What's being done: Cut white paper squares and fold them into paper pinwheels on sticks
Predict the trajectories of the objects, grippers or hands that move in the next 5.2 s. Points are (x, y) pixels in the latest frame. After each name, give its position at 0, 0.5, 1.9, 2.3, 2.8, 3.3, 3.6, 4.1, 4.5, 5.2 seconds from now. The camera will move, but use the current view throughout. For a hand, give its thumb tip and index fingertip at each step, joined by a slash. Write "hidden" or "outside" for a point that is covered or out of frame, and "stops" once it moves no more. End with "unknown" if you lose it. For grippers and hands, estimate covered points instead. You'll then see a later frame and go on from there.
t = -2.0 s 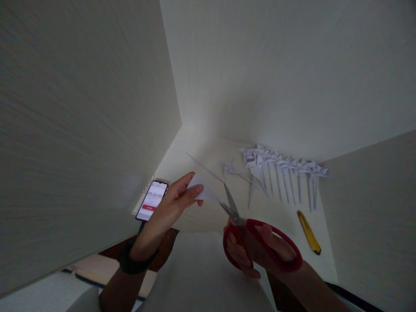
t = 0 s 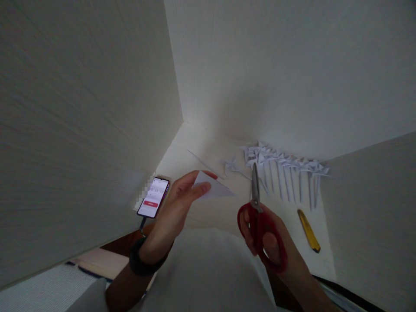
red-handled scissors: (257, 218) (249, 218) (257, 240) (261, 242) (261, 242) (256, 246) (252, 245) (251, 245) (255, 247) (255, 248)
folded white paper square: (211, 186) (196, 195) (206, 199) (205, 199) (207, 200) (207, 206) (209, 202) (213, 201) (209, 204) (209, 206)
left hand: (210, 182)/(210, 182) (195, 181)/(187, 193) (212, 194)/(205, 185) (211, 193)/(204, 184) (213, 196)/(206, 186) (212, 211)/(206, 184) (214, 204)/(206, 179) (215, 197)/(217, 206) (214, 203)/(214, 217) (212, 206)/(213, 219)
right hand: (268, 236)/(248, 225) (252, 213)/(237, 224) (272, 236)/(247, 260) (273, 237)/(248, 260) (270, 234)/(247, 262) (259, 236)/(248, 271) (257, 244)/(242, 266) (258, 243)/(241, 265) (262, 239)/(250, 273) (256, 236)/(252, 277)

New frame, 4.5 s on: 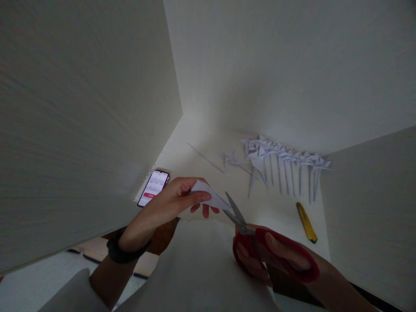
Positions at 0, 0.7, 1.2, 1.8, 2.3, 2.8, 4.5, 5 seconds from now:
red-handled scissors: (256, 239) (256, 240) (255, 238) (251, 237) (249, 237) (249, 238) (265, 255) (262, 253)
folded white paper square: (209, 196) (209, 198) (212, 201) (213, 204) (212, 204) (210, 203) (207, 202) (212, 208)
left hand: (214, 195)/(214, 209) (212, 197)/(213, 211) (215, 202)/(218, 216) (217, 205)/(216, 216) (216, 208)/(214, 218) (212, 205)/(211, 213) (210, 204)/(205, 209) (211, 212)/(210, 216)
right hand: (264, 231)/(250, 264) (257, 228)/(252, 268) (249, 230)/(256, 267) (243, 231)/(258, 266) (243, 234)/(253, 260) (242, 232)/(253, 266) (275, 242)/(269, 288) (268, 242)/(268, 291)

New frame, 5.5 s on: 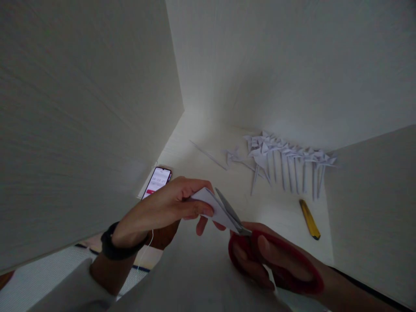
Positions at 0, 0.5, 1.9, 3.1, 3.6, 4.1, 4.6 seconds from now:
red-handled scissors: (255, 243) (256, 244) (251, 186) stops
folded white paper square: (214, 207) (212, 199) (221, 179) (227, 186) (233, 195) (224, 193) (223, 191)
left hand: (217, 213)/(216, 217) (212, 200)/(205, 206) (227, 178)/(226, 170) (231, 177)/(228, 168) (229, 218)/(234, 175) (210, 195)/(215, 181) (209, 184)/(227, 169)
right hand: (257, 239)/(243, 260) (257, 242)/(256, 283) (238, 176)/(230, 172) (240, 169)/(238, 170) (244, 169)/(245, 172) (231, 199)/(223, 171) (235, 175)/(226, 182)

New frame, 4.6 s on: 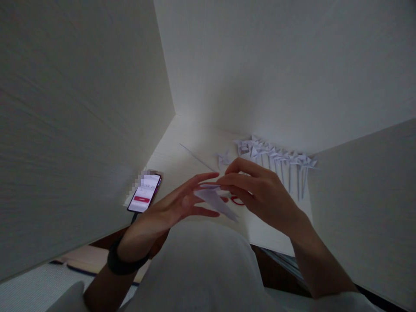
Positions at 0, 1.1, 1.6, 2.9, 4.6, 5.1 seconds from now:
folded white paper square: (214, 198) (209, 205) (209, 194) (217, 184) (216, 207) (220, 208)
left hand: (200, 192)/(218, 175) (203, 208)/(219, 193) (217, 191)/(219, 191) (216, 187)/(216, 186) (204, 186)/(215, 180) (218, 188)/(221, 184)
right hand: (226, 181)/(217, 188) (230, 183)/(218, 179) (232, 183)/(224, 182) (224, 193)/(227, 185) (228, 186)/(228, 186) (224, 179)/(224, 174)

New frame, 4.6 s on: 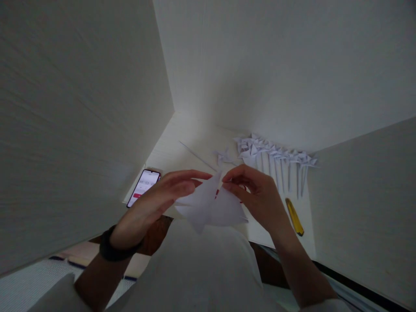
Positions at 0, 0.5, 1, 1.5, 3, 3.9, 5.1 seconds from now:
folded white paper square: (212, 205) (216, 206) (213, 208) (218, 204) (221, 206) (230, 205) (222, 193)
left hand: (201, 184)/(211, 178) (214, 186)/(218, 181) (216, 179)/(218, 181) (219, 183)/(219, 189) (226, 175)/(227, 179) (221, 180)/(220, 184) (224, 176)/(225, 178)
right hand: (225, 184)/(225, 184) (221, 177)/(220, 172) (222, 183)/(213, 183) (221, 180)/(222, 180) (233, 178)/(225, 179) (227, 180)/(229, 179) (229, 173)/(227, 173)

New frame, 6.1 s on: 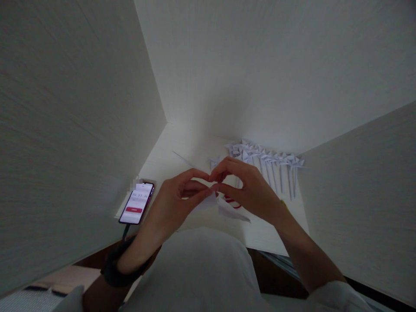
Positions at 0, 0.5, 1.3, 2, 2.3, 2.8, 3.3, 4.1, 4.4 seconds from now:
folded white paper square: (216, 202) (212, 199) (218, 215) (219, 213) (219, 211) (221, 210) (221, 213) (208, 218) (198, 221)
left hand: (216, 188)/(212, 182) (214, 188)/(205, 173) (210, 188)/(208, 184) (213, 189)/(210, 190) (213, 188)/(210, 189) (215, 187)/(212, 189) (215, 189)/(214, 193) (206, 189)/(202, 190) (201, 191)/(198, 195)
right hand: (213, 185)/(212, 184) (211, 181)/(213, 188) (217, 185)/(218, 186) (226, 172)/(218, 185) (219, 186)/(218, 182) (222, 181)/(222, 179) (222, 179)/(228, 184) (229, 195)/(228, 191) (223, 199)/(223, 193)

